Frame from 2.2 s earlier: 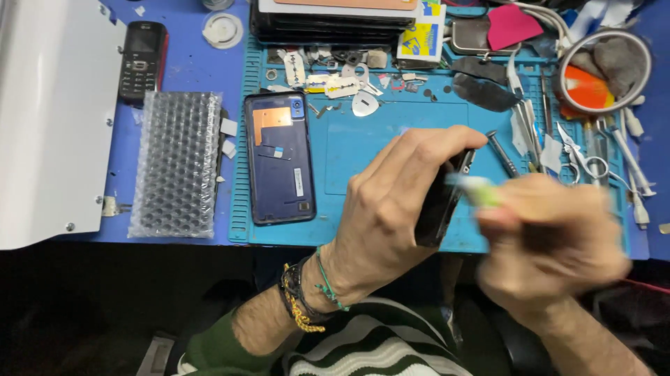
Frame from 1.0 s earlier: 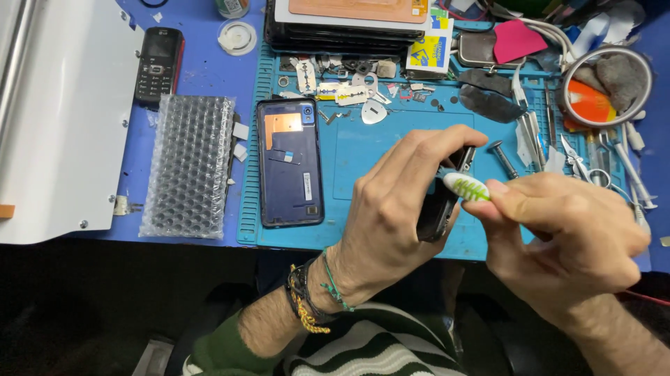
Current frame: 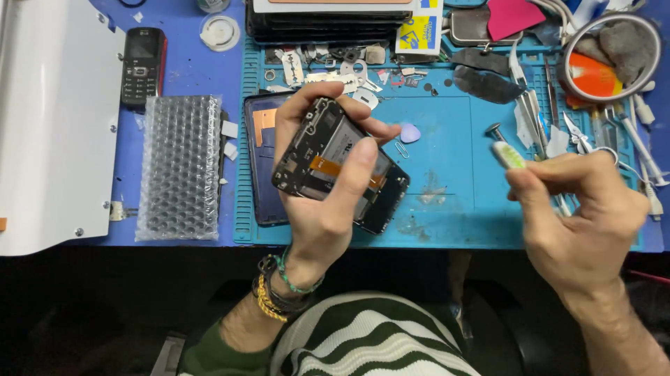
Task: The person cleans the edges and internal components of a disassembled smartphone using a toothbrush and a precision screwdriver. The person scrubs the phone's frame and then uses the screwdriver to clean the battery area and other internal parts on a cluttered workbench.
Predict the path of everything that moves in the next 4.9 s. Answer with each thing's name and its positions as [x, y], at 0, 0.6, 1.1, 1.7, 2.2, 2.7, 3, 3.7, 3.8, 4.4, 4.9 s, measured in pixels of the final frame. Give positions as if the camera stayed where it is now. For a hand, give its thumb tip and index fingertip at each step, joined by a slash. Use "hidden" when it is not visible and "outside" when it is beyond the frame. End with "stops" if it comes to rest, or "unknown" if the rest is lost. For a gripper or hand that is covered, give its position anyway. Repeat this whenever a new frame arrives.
opened smartphone with exposed battery: [341, 169] [356, 173] [445, 214] [437, 211] [430, 220] stops
white and green toothbrush head: [510, 157] [493, 152] stops
dark precision screwdriver: [499, 137] [499, 137] [499, 137] [499, 137] [499, 137] [499, 137] [496, 116] [478, 142] [478, 140] [476, 137] [490, 126]
left hand: [374, 151]/[344, 90] [326, 159]/[298, 112] [441, 343]/[435, 341] [442, 244]/[437, 178] [441, 253]/[437, 197] [423, 221]/[423, 202] [402, 209]/[414, 187] [436, 228]/[422, 190] [436, 227]/[422, 192] [465, 224]/[459, 180] [519, 194]/[514, 171]
right hand: [515, 174]/[537, 177] [467, 216]/[464, 182] [415, 206]/[404, 172] [648, 139]/[644, 124] [577, 151]/[589, 142] [555, 164]/[552, 148] [568, 151]/[577, 122] [568, 191]/[576, 183] [565, 190]/[573, 184] [551, 195]/[569, 188] [558, 189]/[585, 166]

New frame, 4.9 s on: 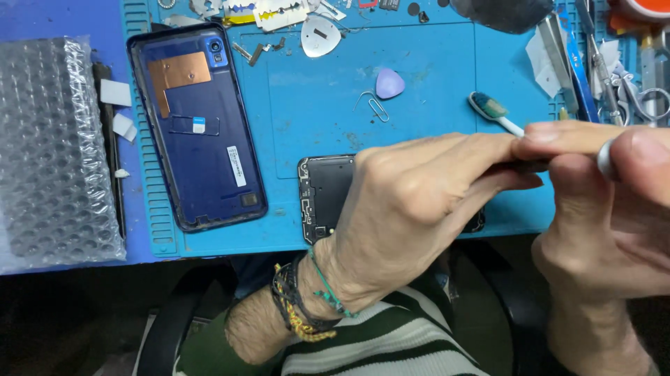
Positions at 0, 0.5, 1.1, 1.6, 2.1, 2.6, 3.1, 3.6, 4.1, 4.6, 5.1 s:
dark precision screwdriver: [539, 165] hidden [506, 164] [513, 153] hidden hidden [525, 138] [521, 148] [495, 149] [517, 140] [507, 142]
left hand: [523, 179]/[521, 146] [511, 183]/[521, 156] [444, 165]/[443, 167] [453, 154]/[449, 164] [450, 145]/[449, 144] [447, 145]/[443, 152] [451, 144]/[447, 152] [444, 136]/[437, 144] [177, 116]/[160, 122] [393, 195]/[383, 171] [429, 206]/[413, 163]
right hand: [575, 161]/[634, 135] [568, 158]/[601, 117] [522, 157]/[577, 123] [586, 134]/[604, 115] [533, 127]/[546, 87] [535, 125]/[573, 97] [523, 141]/[588, 110] [611, 136]/[573, 112] [560, 130]/[550, 109] [627, 126]/[616, 111] [600, 146]/[605, 102]

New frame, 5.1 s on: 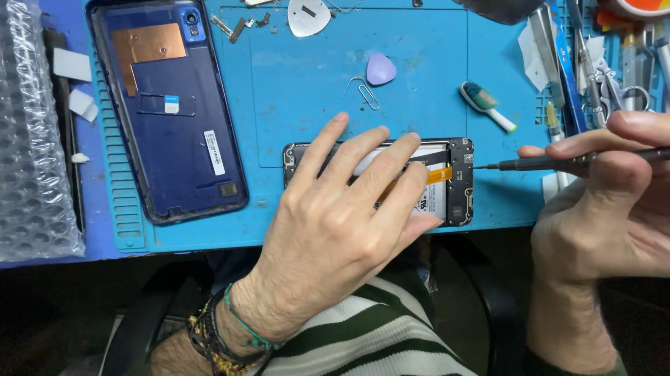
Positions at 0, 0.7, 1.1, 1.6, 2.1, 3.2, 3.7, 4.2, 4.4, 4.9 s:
dark precision screwdriver: [574, 161] [565, 167] [571, 160] [576, 149] [574, 165] [596, 164] [589, 158] [584, 152] [590, 139] [601, 139]
left hand: [434, 215]/[419, 168] [561, 186]/[533, 161] [458, 168]/[458, 166] [473, 148]/[473, 159] [475, 149]/[470, 162] [478, 145]/[468, 160] [160, 117]/[148, 121] [337, 169]/[324, 125] [453, 223]/[461, 158] [473, 161]/[484, 136]
right hand: [622, 158]/[626, 110] [610, 175]/[662, 137] [609, 168]/[639, 123] [659, 160]/[615, 100] [640, 159]/[605, 135] outside/[625, 136] unknown

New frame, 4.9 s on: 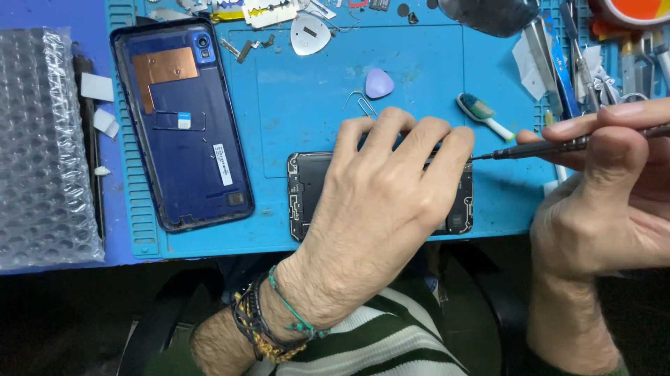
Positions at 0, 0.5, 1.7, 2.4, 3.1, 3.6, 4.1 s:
dark precision screwdriver: [571, 144] [575, 148] [551, 145] [549, 135] [535, 131] [534, 135] [554, 155]
left hand: [448, 166]/[455, 143] [441, 175]/[454, 147] [541, 196]/[518, 126] [447, 157]/[452, 149] [454, 148]/[448, 168] [450, 143]/[445, 165] [454, 149]/[446, 153]
right hand: [611, 135]/[612, 107] [608, 137]/[609, 109] [597, 141]/[575, 109] [596, 134]/[611, 94] [581, 144]/[553, 96] [556, 119]/[562, 88] [587, 146]/[576, 118]

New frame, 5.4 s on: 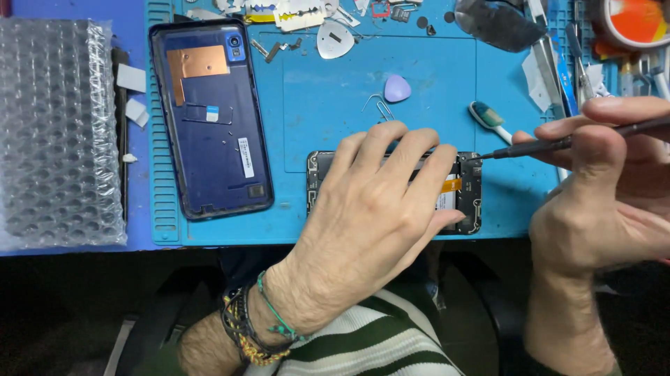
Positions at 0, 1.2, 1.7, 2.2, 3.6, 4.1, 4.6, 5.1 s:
dark precision screwdriver: [565, 142] [552, 136] [525, 139] [542, 123] [549, 131] [562, 152] [550, 160] [573, 177]
left hand: [455, 212]/[446, 150] [520, 173]/[510, 119] [461, 152]/[463, 146] [462, 146]/[462, 148] [464, 146]/[462, 148] [448, 135]/[445, 137] [199, 118]/[188, 108] [442, 221]/[436, 157]
right hand: [590, 123]/[603, 102] [565, 122]/[632, 108] [562, 109]/[603, 86] [566, 110]/[602, 71] [582, 113]/[623, 82] [645, 138]/[627, 93] [626, 148]/[611, 101] [613, 163]/[614, 147]

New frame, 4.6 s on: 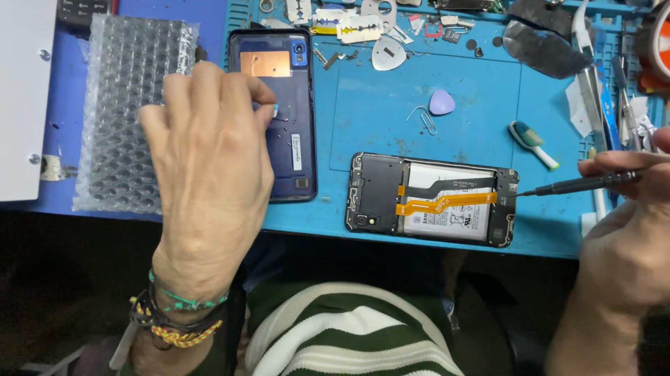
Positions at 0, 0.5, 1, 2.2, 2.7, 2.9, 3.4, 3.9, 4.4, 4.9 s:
dark precision screwdriver: [591, 183] [615, 200] [607, 215] [579, 204] [571, 209] [583, 208] [580, 215] [581, 205] [594, 206] [606, 209]
left hand: [268, 108]/[262, 98] [480, 228]/[481, 166] [493, 229]/[507, 172] [553, 218]/[577, 189] [563, 225]/[553, 196] [561, 228]/[582, 179] [550, 233]/[576, 193] [495, 206]/[511, 175] [509, 194]/[500, 205] [507, 200]/[497, 213]
right hand: outside/[660, 131] [660, 189]/[661, 175] [626, 218]/outside [618, 208]/outside [607, 205]/[658, 191] [600, 205]/[667, 191] [611, 219]/[667, 201] [622, 196]/[664, 171] [620, 229]/[657, 178] outside

